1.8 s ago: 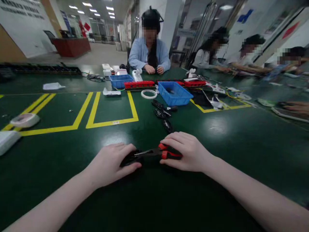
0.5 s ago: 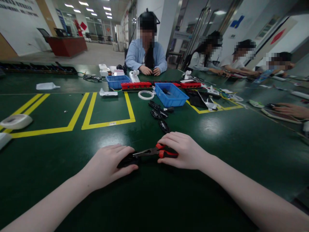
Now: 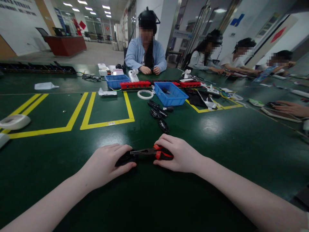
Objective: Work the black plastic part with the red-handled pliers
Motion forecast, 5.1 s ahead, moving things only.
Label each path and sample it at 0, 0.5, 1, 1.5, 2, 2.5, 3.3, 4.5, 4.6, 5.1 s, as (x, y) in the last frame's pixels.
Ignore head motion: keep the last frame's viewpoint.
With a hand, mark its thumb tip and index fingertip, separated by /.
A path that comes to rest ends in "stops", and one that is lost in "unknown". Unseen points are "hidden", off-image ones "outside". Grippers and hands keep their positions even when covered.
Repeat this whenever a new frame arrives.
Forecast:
right hand: (156, 163)/(155, 149) (162, 159)/(159, 150) (160, 160)/(157, 153) (158, 157)/(155, 146) stops

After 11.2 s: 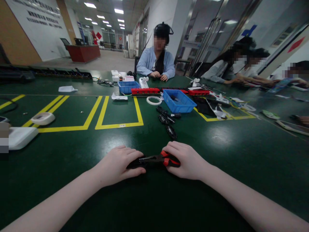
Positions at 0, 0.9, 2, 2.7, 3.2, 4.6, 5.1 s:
red-handled needle-nose pliers: (161, 159) (162, 151) (157, 159) (154, 160) (157, 156) (170, 196) (82, 137)
black plastic part: (136, 163) (142, 159) (131, 164) (126, 167) (128, 171) (141, 205) (133, 167)
left hand: (143, 168)/(144, 160) (136, 161)/(150, 154) (140, 169)/(150, 156) (141, 173)/(144, 150) (141, 172)/(144, 156) (198, 216)/(175, 158) (96, 151)/(95, 138)
right hand: (168, 164)/(163, 155) (165, 156)/(161, 143) (159, 167)/(155, 150) (159, 164)/(152, 150) (159, 161)/(155, 146) outside/(165, 196) (151, 170)/(129, 166)

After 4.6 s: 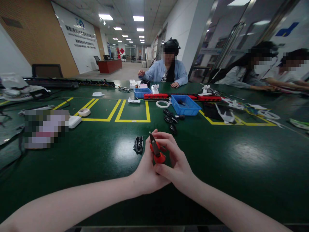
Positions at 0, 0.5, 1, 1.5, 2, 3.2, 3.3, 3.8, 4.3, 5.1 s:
red-handled needle-nose pliers: (156, 151) (110, 121) (125, 130) (126, 132) (125, 132) (127, 135) (127, 135) (128, 135) stops
black plastic part: (139, 145) (138, 143) (141, 147) (146, 137) (151, 133) (146, 135) stops
left hand: (177, 174)/(163, 133) (116, 130)/(117, 123) (122, 137)/(124, 128) (121, 138)/(125, 129) (122, 138)/(125, 129) (123, 140)/(126, 132) (124, 140)/(127, 132) (124, 140)/(127, 133) (125, 142)/(127, 138) (125, 142)/(129, 134)
right hand: (152, 164)/(151, 144) (151, 147)/(136, 141) (142, 151)/(137, 139) (144, 142)/(143, 134) (149, 134)/(148, 131) (148, 138)/(146, 136) (148, 138)/(146, 136) (148, 139)/(146, 136) (147, 140)/(145, 137) (148, 140)/(148, 138)

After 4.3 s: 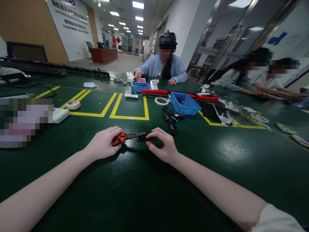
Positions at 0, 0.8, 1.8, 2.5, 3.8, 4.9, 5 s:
black plastic part: (147, 137) (149, 137) (148, 140) (148, 139) (150, 142) (148, 139) (148, 139)

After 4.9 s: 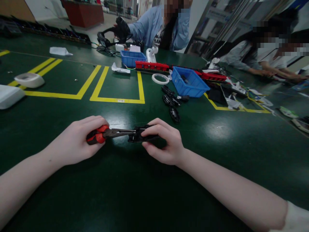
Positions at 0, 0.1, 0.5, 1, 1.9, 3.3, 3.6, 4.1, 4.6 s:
black plastic part: (144, 134) (143, 134) (143, 134) (143, 133) (141, 134) (143, 136) (142, 137) (143, 141) (142, 138)
right hand: (144, 144)/(142, 138) (144, 143)/(142, 138) (144, 144)/(141, 138) (143, 142)/(142, 137) (142, 144)/(140, 138) (142, 146)/(139, 140) (142, 146)/(139, 140) (143, 152)/(140, 146) (140, 148)/(140, 142)

